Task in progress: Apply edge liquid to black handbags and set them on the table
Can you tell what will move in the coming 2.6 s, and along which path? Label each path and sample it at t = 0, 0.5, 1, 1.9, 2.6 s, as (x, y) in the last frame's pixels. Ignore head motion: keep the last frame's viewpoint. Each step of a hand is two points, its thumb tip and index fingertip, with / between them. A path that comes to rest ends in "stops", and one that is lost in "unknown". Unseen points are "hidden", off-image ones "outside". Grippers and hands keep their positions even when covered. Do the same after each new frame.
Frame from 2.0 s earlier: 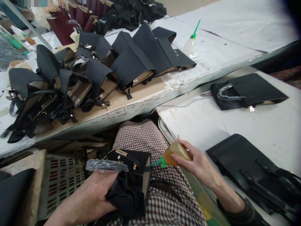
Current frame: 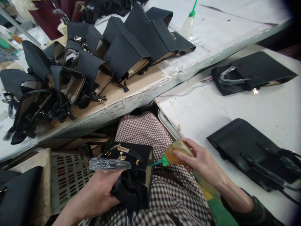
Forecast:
black handbag with plastic-wrapped handles: (129, 171) (129, 170) (101, 163) (104, 159) (119, 140)
squeeze bottle of amber liquid with green nozzle: (178, 153) (191, 152) (167, 152) (170, 144) (213, 159)
left hand: (125, 185)/(124, 189) (122, 183)/(119, 185) (84, 170)/(77, 163) (92, 161)/(89, 156) (97, 143)/(98, 136)
right hand: (174, 150)/(175, 145) (189, 142)/(185, 150) (167, 149)/(165, 133) (173, 141)/(166, 130) (223, 151)/(200, 148)

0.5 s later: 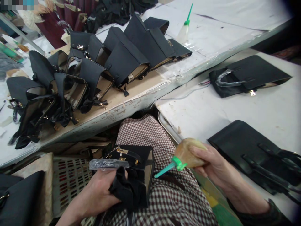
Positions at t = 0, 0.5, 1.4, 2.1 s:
black handbag with plastic-wrapped handles: (130, 173) (103, 166) (106, 162) (120, 144)
squeeze bottle of amber liquid with green nozzle: (190, 154) (166, 155) (169, 146) (211, 160)
left hand: (124, 186)/(121, 189) (86, 173)/(79, 166) (94, 164)/(91, 159) (98, 147)/(99, 139)
right hand: (188, 145)/(184, 152) (166, 152)/(164, 136) (172, 143)/(165, 132) (220, 153)/(199, 150)

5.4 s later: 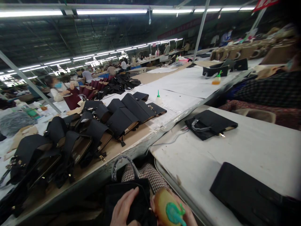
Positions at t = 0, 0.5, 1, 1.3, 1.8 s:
black handbag with plastic-wrapped handles: hidden (138, 214) (128, 217) outside outside
squeeze bottle of amber liquid with green nozzle: (168, 207) (182, 209) (174, 198) (160, 192) (180, 187)
right hand: (167, 192)/(158, 206) (181, 190)/(166, 203) (171, 180)/(161, 186) (159, 174)/(150, 178) (180, 182)/(172, 174)

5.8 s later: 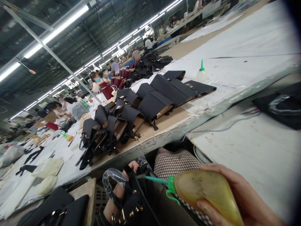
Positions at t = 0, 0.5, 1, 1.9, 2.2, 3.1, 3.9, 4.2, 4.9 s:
black handbag with plastic-wrapped handles: hidden hidden (151, 202) (164, 209) (163, 210) (165, 210) (164, 211) (164, 213) (163, 202)
squeeze bottle of amber liquid with green nozzle: hidden hidden hidden (210, 174) (216, 181) (221, 186) (231, 208) (231, 209) (244, 197)

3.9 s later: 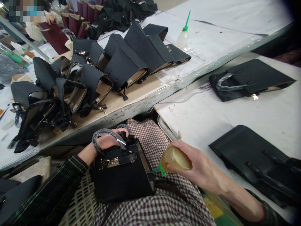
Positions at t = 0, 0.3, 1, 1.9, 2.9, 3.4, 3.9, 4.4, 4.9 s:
black handbag with plastic-wrapped handles: (122, 172) (123, 174) (121, 169) (122, 176) (120, 183) (121, 181) stops
squeeze bottle of amber liquid with green nozzle: (175, 161) (175, 161) (185, 151) (170, 152) (169, 161) (171, 163) (177, 175) (174, 164) (173, 164)
left hand: (126, 145)/(124, 139) (126, 146)/(124, 140) (117, 161)/(116, 163) (122, 181)/(120, 189) (116, 197)/(119, 208) (116, 195)/(120, 205) (115, 194)/(119, 203) (115, 192)/(120, 202) (117, 191)/(120, 201)
right hand: (167, 163)/(168, 150) (168, 166)/(170, 149) (180, 149)/(183, 140) (165, 153)/(167, 143) (165, 156)/(167, 151) (166, 158)/(168, 157) (173, 169)/(171, 170) (168, 158)/(170, 157) (167, 158)/(169, 154)

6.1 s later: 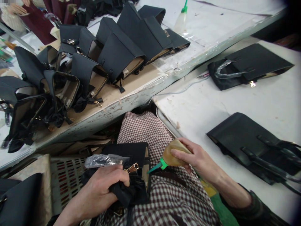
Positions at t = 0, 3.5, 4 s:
black handbag with plastic-wrapped handles: (122, 171) hidden (155, 125)
squeeze bottle of amber liquid with green nozzle: (175, 154) (152, 138) hidden
right hand: (171, 149)/(172, 147) (144, 145)/(151, 111) unknown

